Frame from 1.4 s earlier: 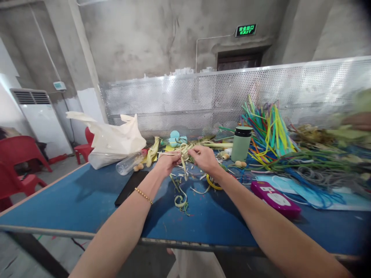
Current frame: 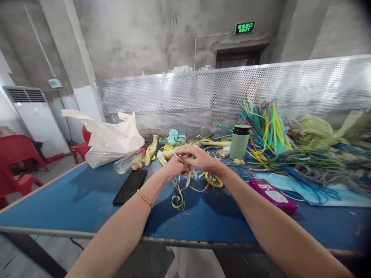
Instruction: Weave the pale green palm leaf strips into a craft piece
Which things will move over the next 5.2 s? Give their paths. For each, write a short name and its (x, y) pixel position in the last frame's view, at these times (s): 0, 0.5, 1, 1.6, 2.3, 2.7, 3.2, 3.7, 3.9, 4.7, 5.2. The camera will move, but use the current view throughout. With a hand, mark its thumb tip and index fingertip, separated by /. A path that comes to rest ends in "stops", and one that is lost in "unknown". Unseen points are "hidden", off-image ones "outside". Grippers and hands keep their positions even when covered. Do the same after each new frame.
pale green woven palm leaf piece: (185, 162) (189, 158) (190, 161) (188, 161) (188, 161) (189, 158) (187, 159) (186, 160) (183, 158) (181, 156) (181, 156)
left hand: (193, 171)/(193, 165) (195, 166)/(194, 168) (193, 170)/(193, 170) (193, 171)/(192, 170) (194, 167)/(191, 168) (194, 166)/(191, 169) (193, 165)/(191, 169) (189, 160)/(188, 163) (187, 158)/(187, 159) (185, 156)/(184, 156) (185, 153)/(184, 153)
right hand: (183, 159)/(175, 158) (188, 147)/(191, 148) (192, 158)/(187, 155) (188, 160)/(185, 162) (186, 158)/(186, 156) (193, 156)/(191, 158) (190, 156)/(190, 158) (187, 155)/(187, 157) (186, 155)/(184, 157) (185, 155)/(181, 156) (185, 156)/(180, 157)

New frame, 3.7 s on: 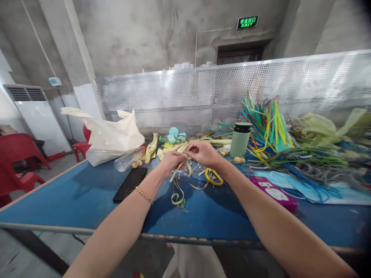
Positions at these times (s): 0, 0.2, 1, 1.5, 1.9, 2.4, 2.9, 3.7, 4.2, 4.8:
pale green woven palm leaf piece: (185, 158) (183, 156) (181, 154) (180, 154) (181, 150) (177, 157) (179, 158) (182, 149) (182, 148) (185, 147)
left hand: (189, 158)/(188, 161) (187, 156)/(186, 157) (185, 153)/(184, 153) (185, 150)/(184, 151) (181, 149)/(180, 149) (180, 152)/(177, 151) (181, 149)/(178, 150) (183, 148)/(182, 148) (182, 148)/(182, 148) (186, 148)/(185, 148)
right hand: (187, 153)/(187, 155) (186, 153)/(183, 155) (185, 153)/(181, 154) (185, 154)/(180, 155) (185, 151)/(182, 152) (178, 161)/(176, 161) (180, 157)/(178, 157) (182, 149)/(181, 148) (182, 150)/(180, 150) (185, 147)/(186, 149)

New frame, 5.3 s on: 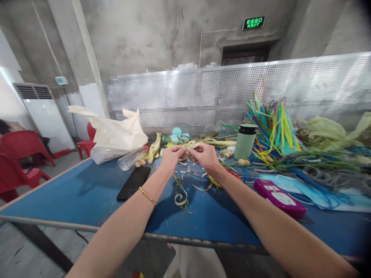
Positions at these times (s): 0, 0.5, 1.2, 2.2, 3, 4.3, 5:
left hand: (190, 149)/(189, 149) (194, 151)/(191, 149) (190, 150)/(187, 149) (185, 150)/(182, 148) (186, 153)/(185, 151) (188, 158)/(189, 158) (188, 157)/(190, 159)

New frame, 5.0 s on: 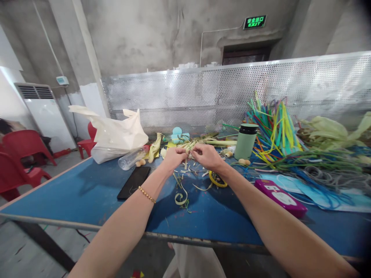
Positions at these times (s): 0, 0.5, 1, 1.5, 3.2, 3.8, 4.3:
pale green woven palm leaf piece: (189, 153) (189, 153) (189, 152) (187, 152) (187, 155) (184, 151) (180, 148)
left hand: (188, 157)/(190, 159) (190, 157)/(193, 157) (192, 158)/(191, 159) (189, 156)/(188, 155) (188, 158)/(187, 159) (184, 151)/(183, 150) (183, 145)/(181, 145)
right hand: (192, 152)/(194, 157) (192, 152)/(194, 158) (191, 152)/(196, 159) (191, 153)/(191, 157) (191, 157)/(191, 160) (195, 145)/(195, 149) (186, 173)/(185, 174)

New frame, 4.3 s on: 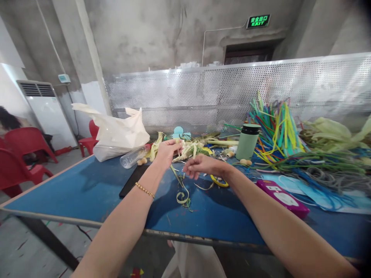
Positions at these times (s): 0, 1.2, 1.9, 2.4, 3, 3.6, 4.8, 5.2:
pale green woven palm leaf piece: (181, 148) (182, 147) (182, 149) (182, 149) (184, 150) (190, 153) (186, 158) (188, 159)
curled palm leaf scraps: (183, 196) hidden (204, 153) (204, 153) hidden hidden hidden hidden
left hand: (185, 145)/(183, 144) (185, 145)/(183, 145) (186, 148)/(184, 148) (186, 147)/(184, 147) (187, 150)/(186, 149) (193, 158)/(190, 159) unknown

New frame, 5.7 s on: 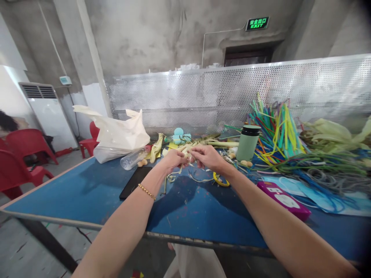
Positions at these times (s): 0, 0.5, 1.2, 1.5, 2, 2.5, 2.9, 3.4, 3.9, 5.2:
pale green woven palm leaf piece: (188, 157) (188, 156) (189, 157) (189, 157) (189, 158) (187, 157) (192, 159) (196, 161) (197, 162) (193, 156)
left hand: (191, 162)/(188, 163) (195, 159)/(186, 161) (196, 160)/(188, 163) (195, 162)/(189, 164) (196, 164)/(191, 161) (194, 166)/(193, 157) (196, 159)/(191, 159) (201, 167)/(196, 166) (201, 163)/(196, 166) (195, 156)/(191, 158)
right hand: (190, 153)/(190, 159) (192, 155)/(195, 160) (193, 157)/(195, 161) (192, 158)/(192, 162) (193, 159)/(192, 158) (186, 160)/(190, 164) (189, 154)/(191, 156) (190, 152)/(191, 153) (190, 151)/(189, 152) (195, 151)/(195, 152)

